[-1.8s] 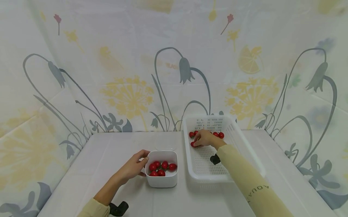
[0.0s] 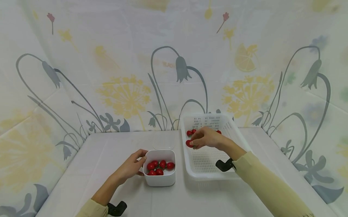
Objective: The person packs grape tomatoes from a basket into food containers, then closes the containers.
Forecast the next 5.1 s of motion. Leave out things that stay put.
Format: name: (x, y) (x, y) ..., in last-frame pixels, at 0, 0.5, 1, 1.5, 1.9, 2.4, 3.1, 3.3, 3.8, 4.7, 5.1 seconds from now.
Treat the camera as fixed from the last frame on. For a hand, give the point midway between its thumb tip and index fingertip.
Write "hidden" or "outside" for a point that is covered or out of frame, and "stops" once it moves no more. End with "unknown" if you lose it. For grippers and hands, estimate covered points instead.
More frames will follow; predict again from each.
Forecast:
red grape tomato: (189, 143) (181, 147) (164, 155) (155, 160) (155, 162) stops
right hand: (192, 143) (183, 147) (166, 154) (157, 161) (157, 163) (157, 164) (163, 157) (169, 154) (187, 145) (218, 129) (221, 131)

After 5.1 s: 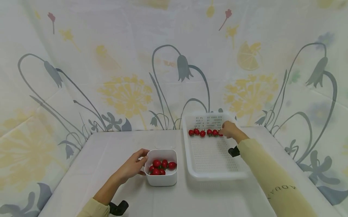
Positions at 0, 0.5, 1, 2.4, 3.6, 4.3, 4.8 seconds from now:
red grape tomato: (215, 133) (215, 133) (209, 134) (206, 136) (204, 136) (190, 140) (177, 152)
red grape tomato: (221, 134) (219, 135) (212, 138) stops
right hand: (223, 130) (220, 133) (212, 137) (207, 134) (204, 132) (192, 139) (178, 151)

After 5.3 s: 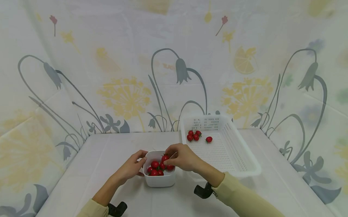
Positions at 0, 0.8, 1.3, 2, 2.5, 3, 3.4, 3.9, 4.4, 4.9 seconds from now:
red grape tomato: (165, 160) (160, 166) (157, 168) (156, 169) (157, 170) stops
right hand: (166, 159) (157, 164) (156, 165) (155, 167) (155, 166) (160, 163) (171, 157) (184, 151) (201, 141) (211, 135)

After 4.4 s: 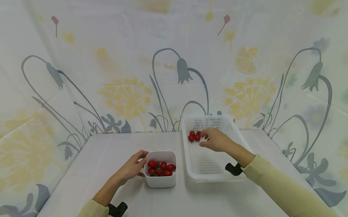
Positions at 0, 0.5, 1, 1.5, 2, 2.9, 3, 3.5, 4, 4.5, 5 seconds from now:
red grape tomato: (211, 140) (211, 140) (211, 140) (211, 140) (210, 140) (207, 139) (206, 140) (203, 140) (201, 141) (197, 141) (192, 143)
right hand: (202, 142) (212, 136) (217, 134) (216, 134) (213, 138) (206, 138) (205, 137) (202, 139) (201, 138) (198, 140) (193, 143)

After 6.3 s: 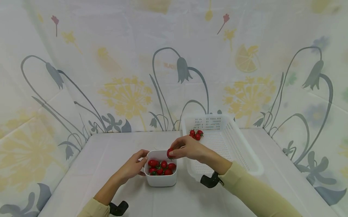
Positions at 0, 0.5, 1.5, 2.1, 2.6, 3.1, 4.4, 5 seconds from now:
red grape tomato: (171, 153) (162, 157) (155, 171) stops
right hand: (171, 152) (163, 156) (155, 171) (155, 172) (159, 165) (171, 158) (203, 132) (202, 132)

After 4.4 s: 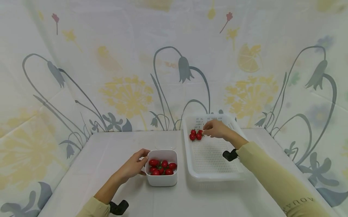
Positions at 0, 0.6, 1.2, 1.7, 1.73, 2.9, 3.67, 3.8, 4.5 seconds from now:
red grape tomato: (199, 136) (199, 136) (199, 137) (199, 138) (199, 138) (202, 139) (201, 140) (200, 140) (194, 144)
right hand: (204, 131) (204, 132) (202, 135) (200, 136) (200, 136) (202, 138) (202, 140) (202, 140) (194, 144)

